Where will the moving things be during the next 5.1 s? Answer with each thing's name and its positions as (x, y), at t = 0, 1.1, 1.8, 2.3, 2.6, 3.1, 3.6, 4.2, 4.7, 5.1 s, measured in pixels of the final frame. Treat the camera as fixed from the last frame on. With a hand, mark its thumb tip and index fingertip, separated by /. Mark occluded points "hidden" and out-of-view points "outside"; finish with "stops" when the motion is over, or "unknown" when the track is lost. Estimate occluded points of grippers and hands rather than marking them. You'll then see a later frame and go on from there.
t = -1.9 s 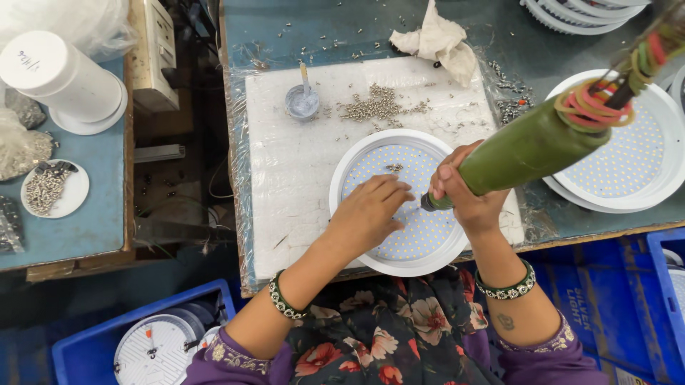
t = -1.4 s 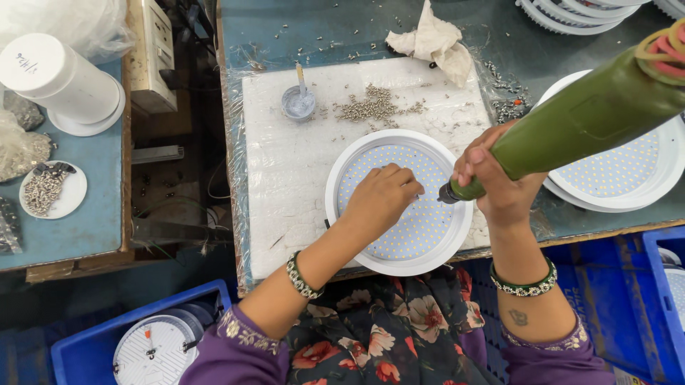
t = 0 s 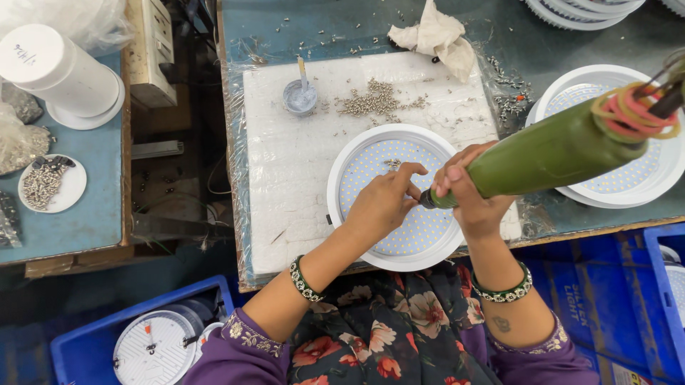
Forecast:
green electric screwdriver: (544, 156) (517, 157) (512, 148) (514, 147) (547, 142) (572, 134) (589, 131) (571, 138) (570, 144) (566, 143)
left hand: (417, 204)/(420, 173) (401, 240)/(411, 205) (403, 237)/(413, 203) (405, 236)/(414, 204) (405, 237)/(415, 203) (421, 220)/(425, 198) (402, 236)/(409, 210) (407, 220)/(409, 208) (408, 210)/(407, 203) (411, 216)/(410, 198)
right hand: (450, 166)/(467, 166) (436, 172)/(449, 172) (437, 165)/(452, 164) (436, 165)/(452, 161) (453, 164)/(466, 164) (466, 161)/(483, 155) (483, 161)/(495, 164) (468, 167)/(481, 167) (466, 172)/(479, 169) (459, 171)/(473, 167)

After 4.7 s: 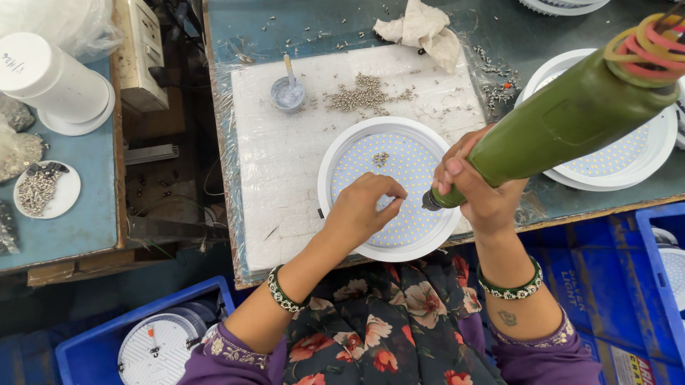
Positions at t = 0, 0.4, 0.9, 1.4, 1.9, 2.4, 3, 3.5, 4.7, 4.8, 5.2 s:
green electric screwdriver: (552, 128) (549, 127) (556, 132) (550, 138) (522, 140) (520, 139) (516, 134) (526, 119) (535, 122) (539, 119) (521, 111)
small silver screw: hidden hidden hidden hidden hidden hidden hidden hidden (405, 188) (407, 187) (390, 174)
left hand: (400, 203)/(399, 197) (403, 209)/(401, 191) (408, 210)/(409, 185) (410, 201)/(411, 170) (405, 194)/(413, 166) (405, 216)/(408, 190) (404, 216)/(408, 190) (407, 201)/(409, 176) (398, 186)/(401, 185) (398, 186)/(403, 184) (385, 176)/(386, 171)
right hand: (452, 161)/(466, 158) (446, 160)/(460, 156) (451, 163)/(467, 152) (445, 161)/(463, 152) (434, 159)/(450, 157) (432, 159)/(447, 161) (432, 157)/(442, 162) (438, 149)/(449, 145) (459, 137)/(466, 140) (464, 135)/(469, 140) (430, 130)/(443, 125)

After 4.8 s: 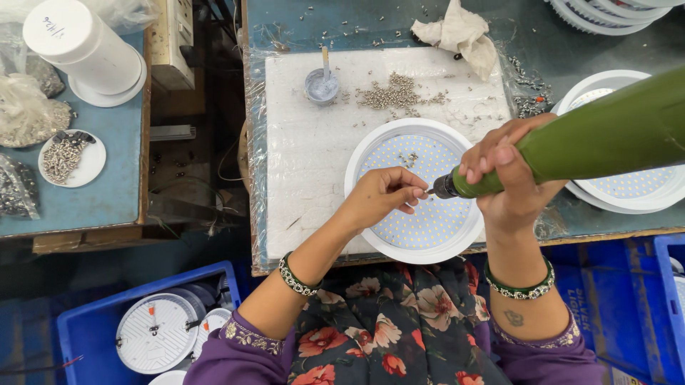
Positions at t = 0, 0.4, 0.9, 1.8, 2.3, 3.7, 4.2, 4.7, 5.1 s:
green electric screwdriver: (586, 137) (567, 126) (510, 131) (492, 118) (476, 105) (594, 106) (578, 115) (523, 112) (515, 109)
small silver screw: (428, 192) (412, 177) hidden hidden hidden hidden hidden hidden hidden
left hand: (419, 190)/(423, 189) (406, 179)/(408, 174) (392, 181)/(397, 154) (387, 213)/(383, 183) (386, 211)/(383, 182) (416, 190)/(419, 173) (419, 182)/(420, 153) (407, 174)/(418, 146) (410, 177)/(419, 148)
right hand: (504, 145)/(507, 151) (468, 137)/(481, 134) (425, 143)/(436, 146) (416, 136)/(425, 140) (406, 132)/(413, 139) (480, 135)/(494, 133) (472, 138)/(486, 132) (444, 127)/(452, 132) (441, 125)/(447, 135)

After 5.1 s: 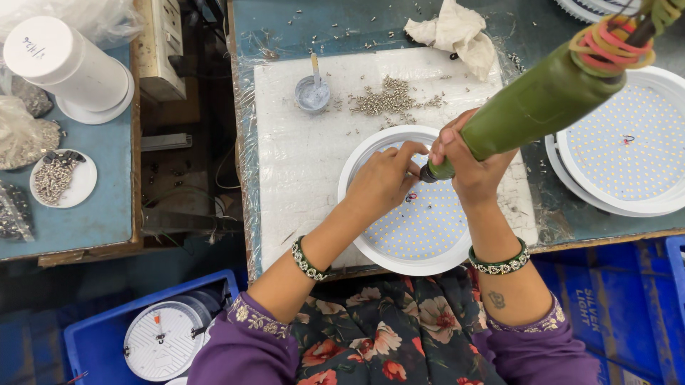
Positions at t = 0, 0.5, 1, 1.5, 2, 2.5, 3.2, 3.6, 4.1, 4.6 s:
green electric screwdriver: (527, 109) (520, 107) (506, 88) (502, 94) (504, 100) (507, 99) (508, 103) (506, 97) (508, 98) (570, 81)
left hand: (418, 180)/(426, 151) (417, 198)/(411, 154) (412, 189)/(409, 167) (406, 194)/(412, 174) (407, 195)/(413, 175) (409, 198)/(414, 175) (404, 193)/(415, 174) (404, 192)/(415, 174) (406, 194)/(415, 175) (404, 155)/(402, 150)
right hand: (447, 128)/(454, 138) (440, 132)/(448, 137) (436, 119)/(445, 124) (429, 125)/(440, 132) (429, 129)/(438, 138) (430, 128)/(441, 135) (433, 131)/(442, 137) (432, 125)/(440, 132) (434, 127)/(443, 132) (468, 122)/(479, 127)

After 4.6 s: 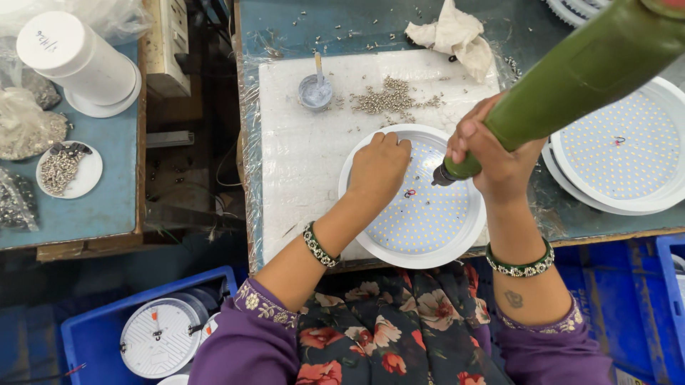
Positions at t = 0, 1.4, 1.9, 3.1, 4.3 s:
green electric screwdriver: (565, 86) (560, 126) (559, 130) (525, 164) (607, 158)
left hand: (403, 158)/(401, 153) (411, 209)/(411, 182) (415, 211)/(415, 177) (407, 227)/(405, 180) (403, 187)/(402, 178)
right hand: (467, 124)/(477, 129) (454, 162)/(470, 156) (456, 162)/(472, 155) (437, 174)/(451, 172) (504, 176)/(517, 178)

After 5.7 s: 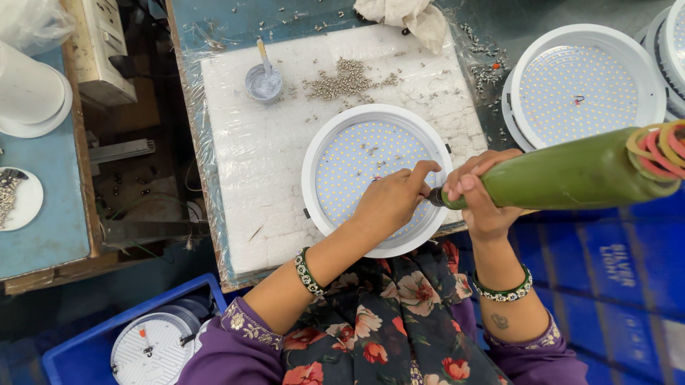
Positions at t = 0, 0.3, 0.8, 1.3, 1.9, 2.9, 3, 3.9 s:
green electric screwdriver: (562, 179) (562, 181) (557, 184) (555, 125) (534, 85) (542, 82) (531, 71) (497, 48)
left hand: (422, 196)/(434, 168) (425, 197)/(436, 170) (423, 196)/(431, 169) (372, 150)/(375, 143) (371, 146)/(378, 135) (396, 144)/(398, 114) (393, 139)/(397, 106) (398, 134)/(402, 110)
right hand: (465, 175)/(484, 169) (464, 179)/(483, 174) (463, 181)/(480, 175) (468, 142)/(483, 140) (445, 121)/(458, 120) (447, 98)/(461, 100) (439, 89)/(456, 87) (422, 84)/(428, 91)

